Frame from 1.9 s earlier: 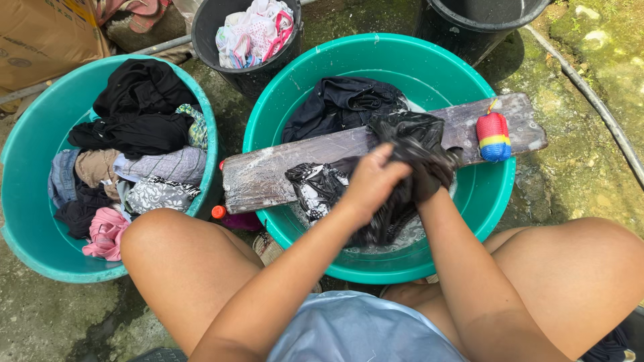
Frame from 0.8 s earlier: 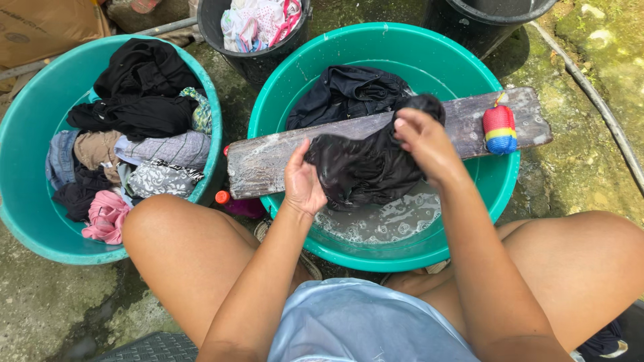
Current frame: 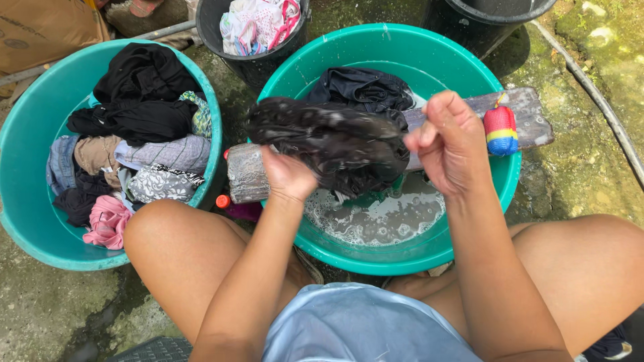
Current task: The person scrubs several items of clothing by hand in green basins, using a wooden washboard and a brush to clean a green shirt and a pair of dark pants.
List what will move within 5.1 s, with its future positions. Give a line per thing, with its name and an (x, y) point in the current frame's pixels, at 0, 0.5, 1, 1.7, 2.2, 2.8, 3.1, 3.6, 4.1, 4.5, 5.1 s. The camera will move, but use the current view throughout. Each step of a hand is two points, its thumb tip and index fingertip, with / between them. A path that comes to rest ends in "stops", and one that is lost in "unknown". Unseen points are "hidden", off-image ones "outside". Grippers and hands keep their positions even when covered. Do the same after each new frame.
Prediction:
black shorts with white drawstring: (337, 146) (345, 156) (377, 160) (345, 162) (371, 155) (320, 133) (344, 159) (353, 155) (338, 149) (344, 158) (324, 127)
left hand: (250, 126)/(295, 108) (287, 116)/(310, 130) (337, 139)/(343, 151) (330, 129)/(351, 132) (327, 140)/(347, 148) (270, 107)/(303, 104) (334, 147)/(352, 150) (313, 129)/(329, 134) (267, 124)/(325, 115) (332, 149)/(350, 151) (246, 103)/(295, 98)
right hand: (429, 113)/(423, 116) (315, 148)/(312, 145) (322, 130)/(331, 146) (347, 135)/(343, 137) (327, 135)/(333, 142) (341, 148)/(351, 127) (297, 152)/(308, 155) (429, 90)/(422, 114) (339, 155)/(348, 116) (316, 147)/(332, 158) (399, 59)/(401, 78)

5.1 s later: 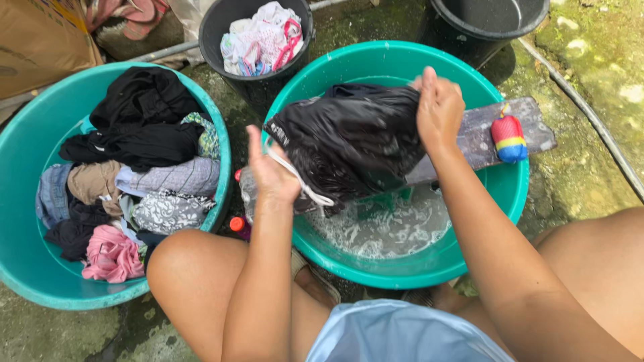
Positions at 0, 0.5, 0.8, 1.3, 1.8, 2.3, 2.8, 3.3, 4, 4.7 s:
black shorts with white drawstring: (347, 143) (341, 157) (341, 168) (352, 173) (442, 157) (368, 168) (350, 191) (356, 186) (386, 232) (442, 230)
left hand: (274, 122)/(319, 116) (287, 135)/(317, 135) (333, 163)/(349, 163) (370, 172)/(377, 156) (315, 159)/(328, 134) (353, 173)/(353, 175) (360, 169)/(373, 173) (346, 155)/(329, 171) (400, 229)/(389, 215) (448, 198)/(423, 173)
right hand: (418, 75)/(416, 93) (323, 174)/(327, 177) (326, 156)/(323, 155) (363, 208)/(365, 209) (606, 101)/(572, 89) (372, 196)/(394, 157) (338, 163)/(350, 175) (370, 144)/(377, 151) (383, 186)/(376, 204) (451, 214)/(449, 150)

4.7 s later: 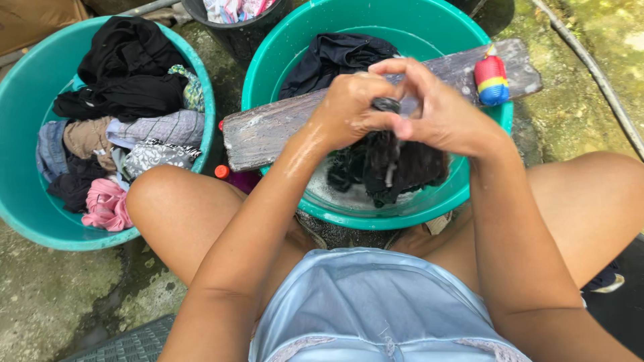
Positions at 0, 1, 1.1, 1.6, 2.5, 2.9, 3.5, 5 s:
black shorts with white drawstring: (387, 159) (422, 136) (392, 151) (390, 143) (365, 147) (348, 177) (350, 144) (120, 53)
wooden washboard plank: (380, 105) (380, 105) (380, 105) (380, 105) (380, 105) (380, 105) (380, 105) (349, 69)
left hand: (396, 128)/(376, 108) (358, 148)/(358, 135) (344, 137)/(348, 128) (380, 137)/(348, 104) (337, 139)/(357, 140) (359, 144)/(368, 159) (305, 137)/(316, 139) (278, 121)/(286, 95)
right hand: (387, 136)/(388, 74) (487, 96)/(469, 107) (451, 114)/(445, 117) (410, 120)/(388, 115) (402, 113)/(383, 105) (357, 166)/(352, 148) (381, 121)/(365, 125) (359, 106)/(360, 109)

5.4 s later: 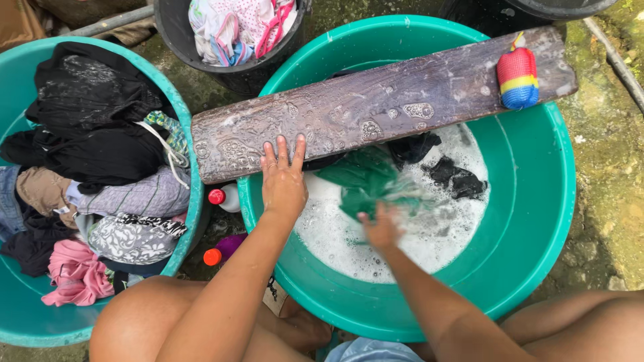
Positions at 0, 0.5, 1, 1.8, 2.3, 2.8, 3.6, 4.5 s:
green shirt: (367, 183) (384, 198) (373, 225) (362, 239) (388, 231) (354, 226) (382, 218) (397, 247)
wooden washboard plank: (382, 105) (380, 106) (388, 132) (393, 138) stops
left hand: (297, 175)/(302, 137) (260, 168)/(280, 126) (270, 215)/(294, 175) (349, 210)/(361, 222) (357, 228)/(344, 207) (348, 211)/(350, 222) (323, 195)/(324, 182) (279, 218)/(267, 196)
right hand: (362, 215)/(379, 197) (430, 224)/(436, 217) (434, 253)/(441, 243) (374, 197)/(372, 210) (431, 181)/(437, 174) (334, 233)/(341, 239) (464, 210)/(466, 206) (550, 177)/(569, 184)

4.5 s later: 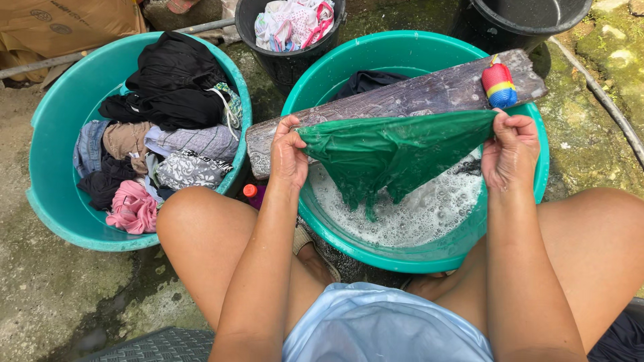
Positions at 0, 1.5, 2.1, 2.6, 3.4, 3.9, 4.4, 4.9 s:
green shirt: (387, 151) (371, 128) (369, 137) (378, 140) (383, 130) (406, 115) (375, 145) (377, 138)
wooden washboard plank: (395, 113) (390, 113) (395, 125) (401, 126) stops
red, yellow and blue scrubber: (499, 86) (488, 82) (421, 81) (393, 119) (459, 142) (500, 67) (404, 119) (424, 108)
left hand: (303, 144)/(297, 124) (313, 106)/(299, 92) (318, 137)/(311, 124) (320, 143)/(318, 125) (338, 139)/(322, 128) (342, 104)/(348, 105) (300, 155)/(294, 160) (311, 157)/(305, 152)
right hand: (498, 118)/(510, 121) (475, 90)/(503, 56) (396, 86)/(398, 76) (386, 119)/(383, 122) (443, 136)/(467, 131) (474, 72)/(503, 56) (395, 133)/(388, 116) (402, 114)/(404, 102)

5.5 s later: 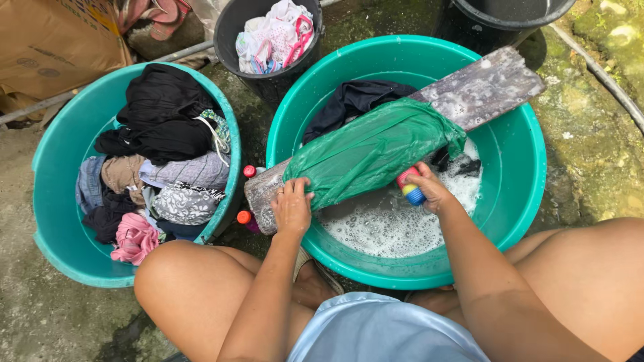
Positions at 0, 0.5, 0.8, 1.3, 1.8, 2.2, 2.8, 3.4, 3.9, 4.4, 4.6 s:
green shirt: (374, 149) (373, 153) (364, 146) (354, 146) (351, 139) (350, 138) (398, 219) (382, 152) (394, 146) (389, 143) (378, 149)
red, yellow and blue scrubber: (412, 186) (411, 192) (474, 127) (368, 120) (388, 105) (402, 148) (477, 219) (359, 130) (329, 143) (330, 173) (431, 129)
left hand: (311, 195)/(305, 186) (296, 176)/(293, 175) (287, 171)/(282, 170) (313, 189)/(296, 167) (303, 183)/(293, 164) (335, 191)/(324, 187) (420, 271)/(397, 263) (325, 179)/(300, 155) (327, 191)/(310, 163) (319, 183)/(314, 161) (316, 184)/(312, 162)
right hand: (404, 180)/(406, 162) (407, 186)/(404, 176) (464, 129)/(463, 101) (366, 137)/(351, 121) (373, 117)/(374, 103) (397, 158)/(394, 138) (466, 224)/(470, 224) (351, 132)/(368, 108) (333, 145)/(334, 125) (342, 155)/(342, 148) (419, 131)/(429, 114)

